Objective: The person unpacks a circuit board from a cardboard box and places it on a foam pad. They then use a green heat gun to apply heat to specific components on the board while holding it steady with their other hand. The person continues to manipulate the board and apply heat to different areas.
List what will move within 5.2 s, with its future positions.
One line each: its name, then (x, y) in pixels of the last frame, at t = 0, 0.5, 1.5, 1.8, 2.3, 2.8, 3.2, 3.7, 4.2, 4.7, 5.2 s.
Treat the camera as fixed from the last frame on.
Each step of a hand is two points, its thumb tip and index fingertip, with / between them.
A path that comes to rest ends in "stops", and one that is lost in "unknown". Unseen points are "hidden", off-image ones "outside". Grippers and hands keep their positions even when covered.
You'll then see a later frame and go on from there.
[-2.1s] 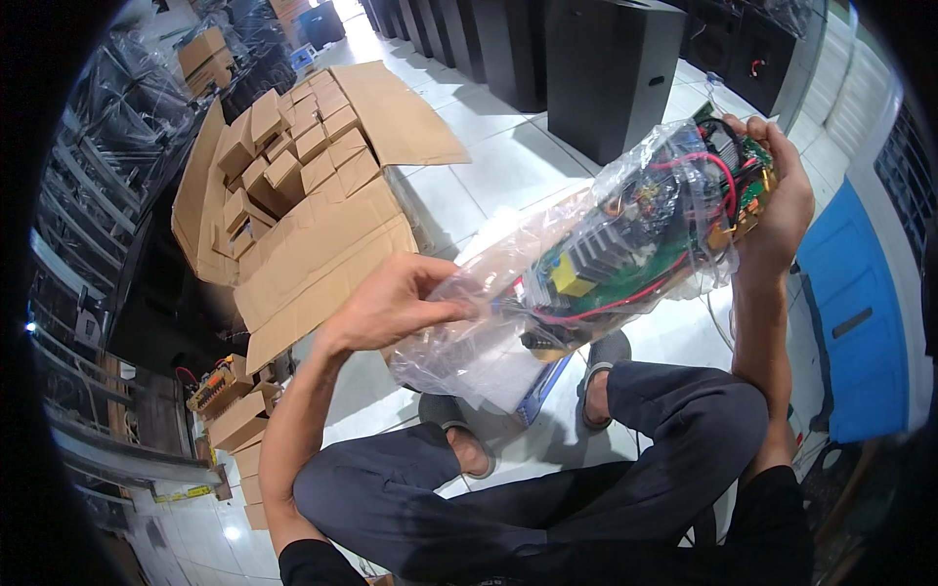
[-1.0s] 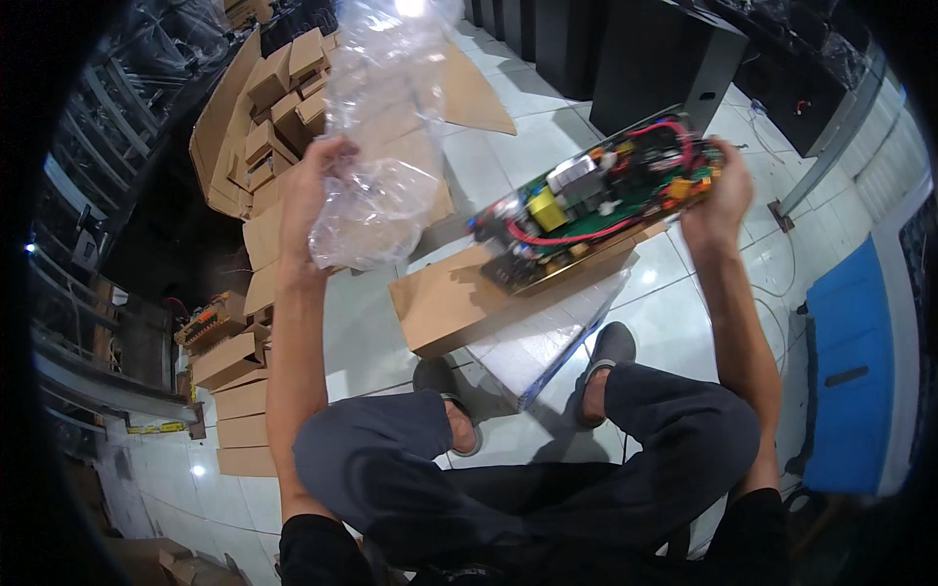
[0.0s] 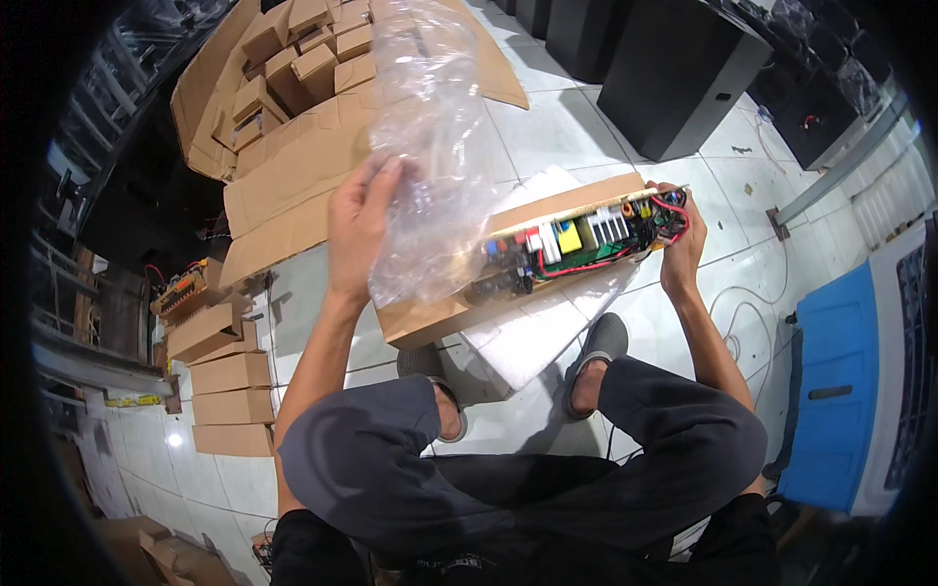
circuit board with gold panel: (579, 242) (587, 256) (651, 263) (690, 289) (682, 324) (546, 258) (512, 278) stops
clear plastic bag: (428, 154) (442, 200) (467, 178) (522, 176) (471, 155) (216, 105) (313, 100) (509, 188) (790, 89) (756, 103) hidden
long narrow cardboard box: (506, 271) (506, 271) (506, 271) (506, 271) (523, 233) (341, 151) (457, 141) (668, 353) (434, 170) (506, 228) (600, 293)
left hand: (396, 168)/(417, 171) (452, 236)/(449, 219) (519, 336)/(524, 220) (553, 327)/(563, 218) (488, 294)/(481, 194) (333, 239)/(252, 125) (402, 292)/(328, 133) (457, 420)/(521, 283) (407, 338)/(374, 180) (433, 353)/(412, 188) (423, 376)/(482, 275)
right hand: (684, 193)/(655, 189) (683, 193)/(653, 198) (775, 223)/(753, 204) (773, 279)/(758, 267) (770, 282)/(748, 282) (614, 195)/(604, 220) (692, 144)/(676, 172) (615, 233)/(559, 122) (806, 140)/(812, 112) (789, 156)/(761, 105) (682, 353)/(655, 309)

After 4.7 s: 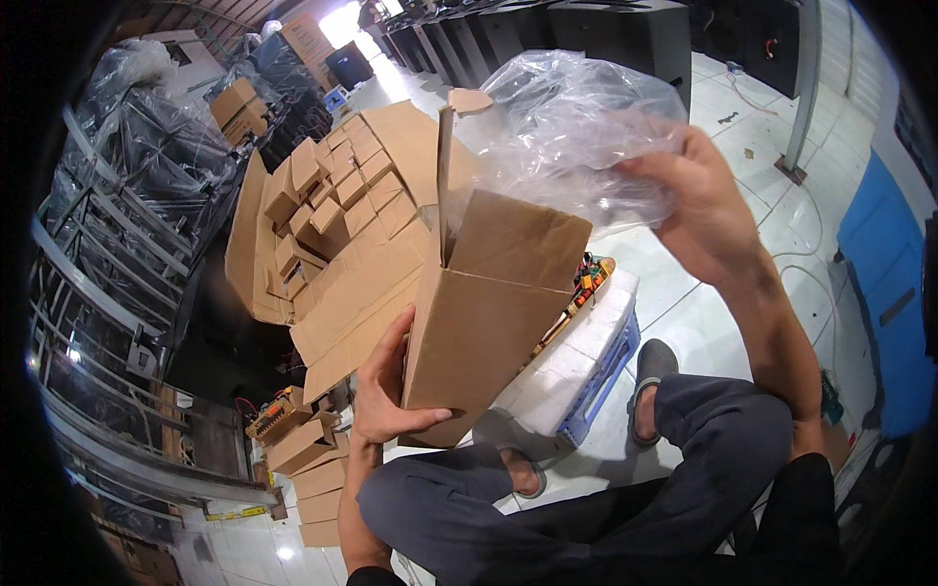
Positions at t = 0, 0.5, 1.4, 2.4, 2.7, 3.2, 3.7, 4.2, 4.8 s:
long narrow cardboard box: (476, 315) (559, 338) (546, 341) (498, 384) (350, 385) (323, 504) (348, 559) (337, 567) hidden
left hand: (451, 416)/(410, 306) (453, 435)/(464, 353) (450, 444)/(451, 357) (493, 438)/(515, 347) (421, 420)/(355, 346) (320, 490)/(306, 511) (351, 547)/(350, 572) (362, 573)/(344, 578) (303, 528)/(306, 495)
right hand: (622, 160)/(584, 132) (634, 364)/(598, 337) (637, 356)/(618, 325) (708, 276)/(681, 246) (684, 188)/(661, 168) (590, 261)/(585, 263) (608, 243)/(608, 246) (586, 255)/(586, 259) (599, 212)/(593, 213)

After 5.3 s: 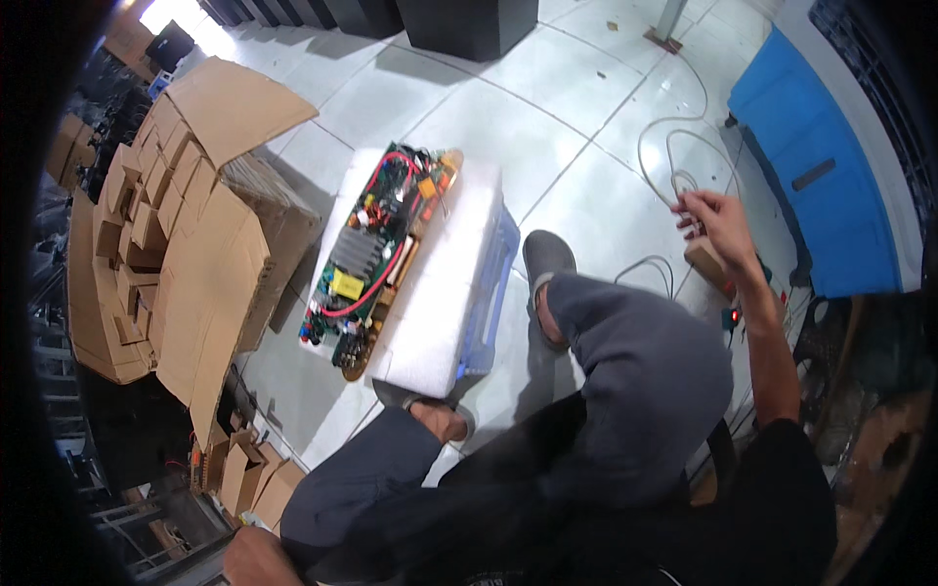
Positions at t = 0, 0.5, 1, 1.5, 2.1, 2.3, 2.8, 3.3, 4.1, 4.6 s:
circuit board with gold panel: (375, 256) (375, 256) (375, 256) (398, 249) (413, 257) (390, 254) (389, 257) (396, 255) (412, 270) (415, 266)
left hand: (576, 338)/(572, 318) (557, 316)/(551, 306) (438, 467)/(455, 431) (371, 221)/(354, 215) (353, 236)/(369, 236) (342, 257)/(356, 253) (361, 277)/(373, 271) (367, 318)/(410, 310) (403, 257)/(386, 235) (410, 240)/(391, 235)
right hand: (690, 199)/(680, 204) (628, 206)/(617, 205) (543, 176)/(531, 175) (465, 151)/(467, 168) (353, 124)/(384, 131) (446, 208)/(453, 189) (489, 215)/(461, 211) (464, 167)/(446, 167) (435, 220)/(424, 191) (432, 211)/(432, 199)

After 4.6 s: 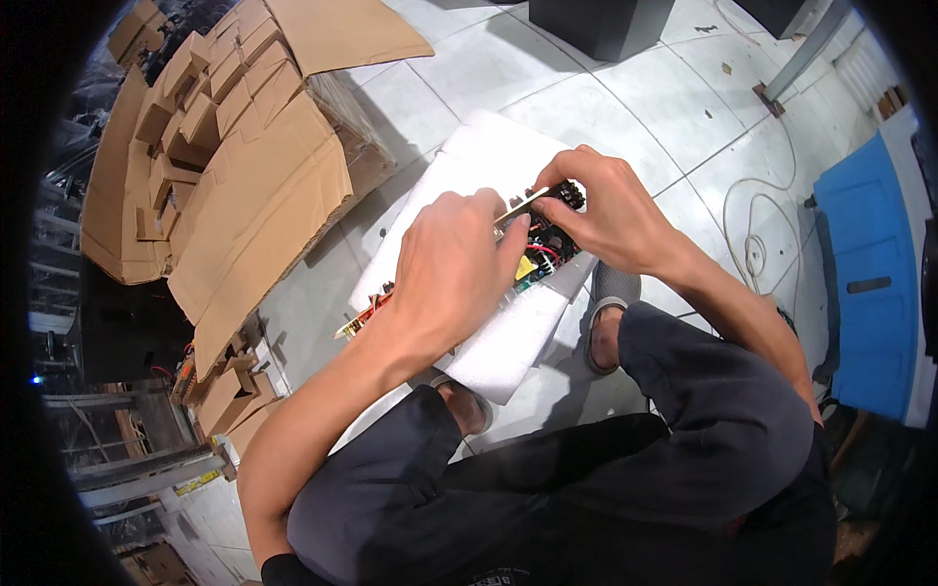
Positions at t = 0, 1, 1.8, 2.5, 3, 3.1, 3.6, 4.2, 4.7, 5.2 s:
circuit board with gold panel: (506, 256) (500, 261) (522, 249) (515, 260) (509, 253) (510, 255) (517, 249) (488, 263) (502, 264) (486, 274)
left hand: (515, 229)/(491, 215) (529, 225)/(511, 214) (532, 221)/(523, 217) (532, 236)/(527, 213) (542, 247)/(529, 217) (541, 246)/(529, 216) (542, 246)/(528, 202) (505, 231)/(494, 197) (550, 232)/(531, 188) (558, 225)/(536, 180)
right hand: (545, 204)/(547, 191) (564, 224)/(554, 194) (554, 219)/(559, 200) (548, 217)/(551, 196) (550, 222)/(558, 194) (548, 220)/(559, 193) (544, 205)/(558, 199) (565, 209)/(576, 150) (775, 350)/(780, 349) (765, 354)/(770, 354)

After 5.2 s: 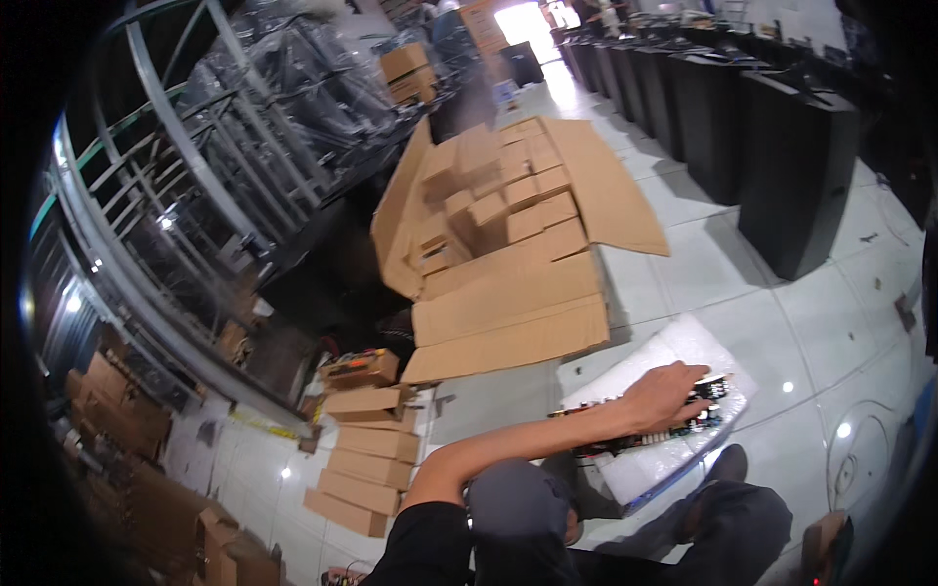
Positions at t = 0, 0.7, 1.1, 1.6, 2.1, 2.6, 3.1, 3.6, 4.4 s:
green heat/glue gun: hidden hidden (802, 494) (761, 466) (762, 467) (752, 474) (753, 470) (747, 474) (756, 471)
left hand: (704, 405)/(702, 372) (677, 405)/(680, 372) (670, 422)/(676, 401) (677, 409)/(679, 396) (664, 407)/(674, 396) (659, 409)/(665, 401) (665, 419)/(669, 410) (657, 422)/(668, 414) (654, 433)/(670, 419)

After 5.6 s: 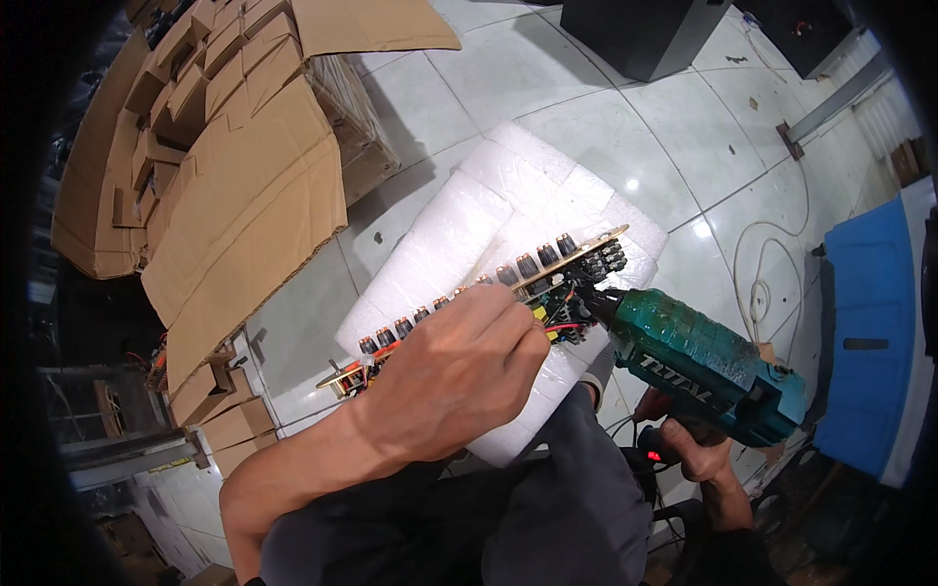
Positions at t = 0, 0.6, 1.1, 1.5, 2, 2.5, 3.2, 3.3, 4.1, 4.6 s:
circuit board with gold panel: (491, 315) (491, 315) (491, 315) (491, 315) (502, 312) stops
green heat/glue gun: (701, 366) (701, 367) (698, 382) (700, 377) (702, 385) stops
left hand: (520, 357)/(516, 346) (521, 359)/(514, 348) (519, 360)/(509, 350) (519, 364)/(510, 350) (516, 331)/(522, 298) (519, 313)/(515, 293) unknown
right hand: (659, 425)/(648, 404) (654, 429)/(646, 397) (696, 410)/(654, 417) (668, 433)/(658, 407) (652, 452)/(645, 422) (644, 450)/(628, 418) (634, 458)/(628, 416) (634, 454)/(629, 413) (648, 436)/(640, 410) (658, 440)/(635, 414)

